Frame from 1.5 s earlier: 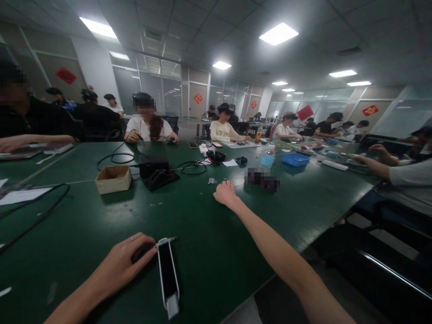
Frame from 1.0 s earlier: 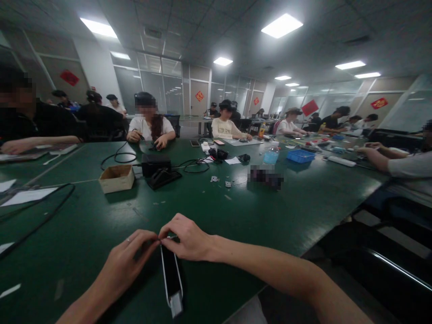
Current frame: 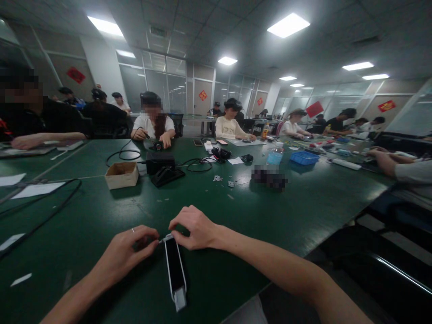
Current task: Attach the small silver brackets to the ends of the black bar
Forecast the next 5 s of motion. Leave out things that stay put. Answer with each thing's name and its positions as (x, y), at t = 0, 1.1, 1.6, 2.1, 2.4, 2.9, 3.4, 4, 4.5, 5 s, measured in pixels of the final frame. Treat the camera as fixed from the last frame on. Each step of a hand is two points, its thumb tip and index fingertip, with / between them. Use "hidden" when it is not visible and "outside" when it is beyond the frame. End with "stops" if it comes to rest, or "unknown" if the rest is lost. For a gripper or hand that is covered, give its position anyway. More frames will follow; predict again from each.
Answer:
black bar with silver frame: (175, 268) (173, 270) (172, 270) (171, 270) (172, 270) (170, 263) (168, 254) (169, 258) (173, 266) (173, 272)
left hand: (158, 243)/(158, 241) (161, 243)/(163, 246) (162, 245)/(163, 243) (162, 245)/(162, 246) (161, 246)/(161, 247) (156, 247)/(156, 249) (156, 249)/(156, 249) stops
right hand: (173, 236)/(171, 232) (179, 240)/(182, 237) (180, 240)/(182, 236) (179, 243)/(179, 236) (179, 244)/(181, 234) (226, 176)/(224, 175) (219, 181)/(219, 180) (200, 192)/(197, 195) (179, 227)/(178, 229) (181, 236)/(179, 236)

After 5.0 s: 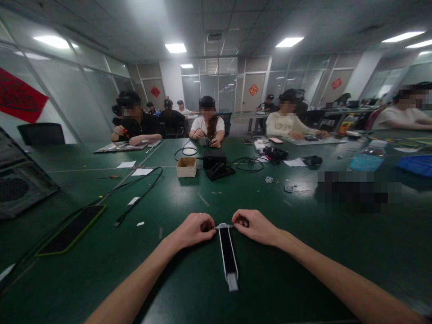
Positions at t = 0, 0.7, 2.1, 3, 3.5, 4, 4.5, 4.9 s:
left hand: (214, 231)/(214, 230) (214, 231)/(214, 229) (222, 221)/(225, 222) (212, 224)/(210, 225) (214, 226)/(212, 229) (216, 226)/(215, 227) stops

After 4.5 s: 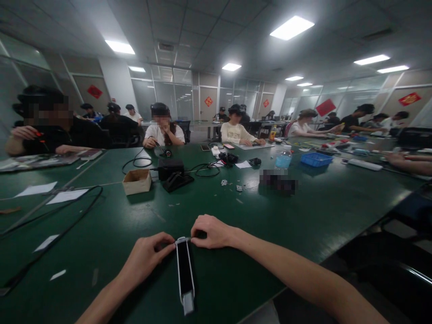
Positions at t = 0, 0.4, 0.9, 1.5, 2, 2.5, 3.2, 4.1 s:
left hand: (177, 245)/(177, 246) (175, 247)/(175, 247) (175, 250)/(173, 249) (175, 250)/(173, 249) (175, 249)/(174, 248) (172, 253)/(174, 249) (173, 251)/(174, 249) (169, 237)/(170, 232)
right hand: (192, 243)/(194, 239) (193, 243)/(192, 240) (217, 198)/(217, 199) (231, 187)/(230, 187) (233, 184)/(231, 186) (220, 192)/(217, 191) (190, 224)/(187, 225) (189, 224)/(187, 228)

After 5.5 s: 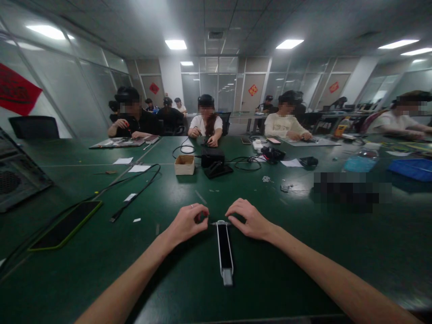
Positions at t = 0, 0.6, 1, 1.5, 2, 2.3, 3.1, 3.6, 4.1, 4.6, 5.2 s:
left hand: (205, 220)/(208, 218) (209, 227)/(211, 226) (209, 227)/(211, 226) (210, 228)/(213, 225) (213, 228)/(214, 225) (213, 228)/(214, 225) (213, 227)/(214, 224) (214, 227)/(214, 218) (213, 230)/(213, 219) stops
right hand: (231, 219)/(227, 218) (233, 227)/(232, 226) (232, 227)/(232, 226) (232, 227)/(232, 224) (232, 227)/(231, 224) (232, 227)/(231, 224) (234, 225)/(234, 218) (276, 182)/(274, 180) (269, 181)/(271, 177) (269, 181)/(270, 181) (271, 181)/(267, 181)

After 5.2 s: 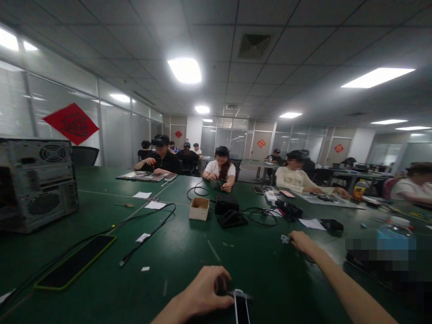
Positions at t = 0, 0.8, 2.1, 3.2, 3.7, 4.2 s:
black bar with silver frame: (242, 310) (242, 310) (246, 322) (248, 322) (249, 323) outside
left hand: (231, 304)/(231, 284) (234, 304)/(232, 284) (229, 298)/(230, 294) (230, 300)/(229, 297) (231, 298)/(229, 296) (234, 292)/(229, 294)
right hand: (295, 242)/(290, 241) (297, 244)/(298, 244) (258, 293)/(254, 297) (254, 299)/(246, 298) (276, 263)/(272, 252) (344, 263)/(368, 264)

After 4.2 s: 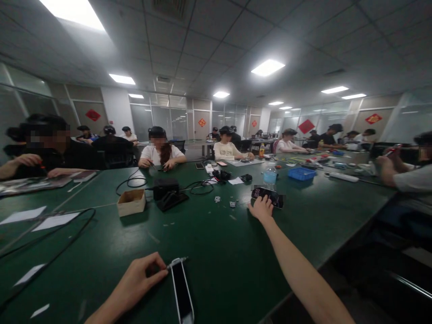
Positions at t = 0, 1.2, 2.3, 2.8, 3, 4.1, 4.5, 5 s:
right hand: (249, 204)/(260, 199) (254, 201)/(264, 198) (212, 220)/(212, 214) (223, 211)/(227, 204) (240, 203)/(250, 198) (239, 204)/(246, 199) (222, 212)/(225, 207) (221, 213)/(225, 208)

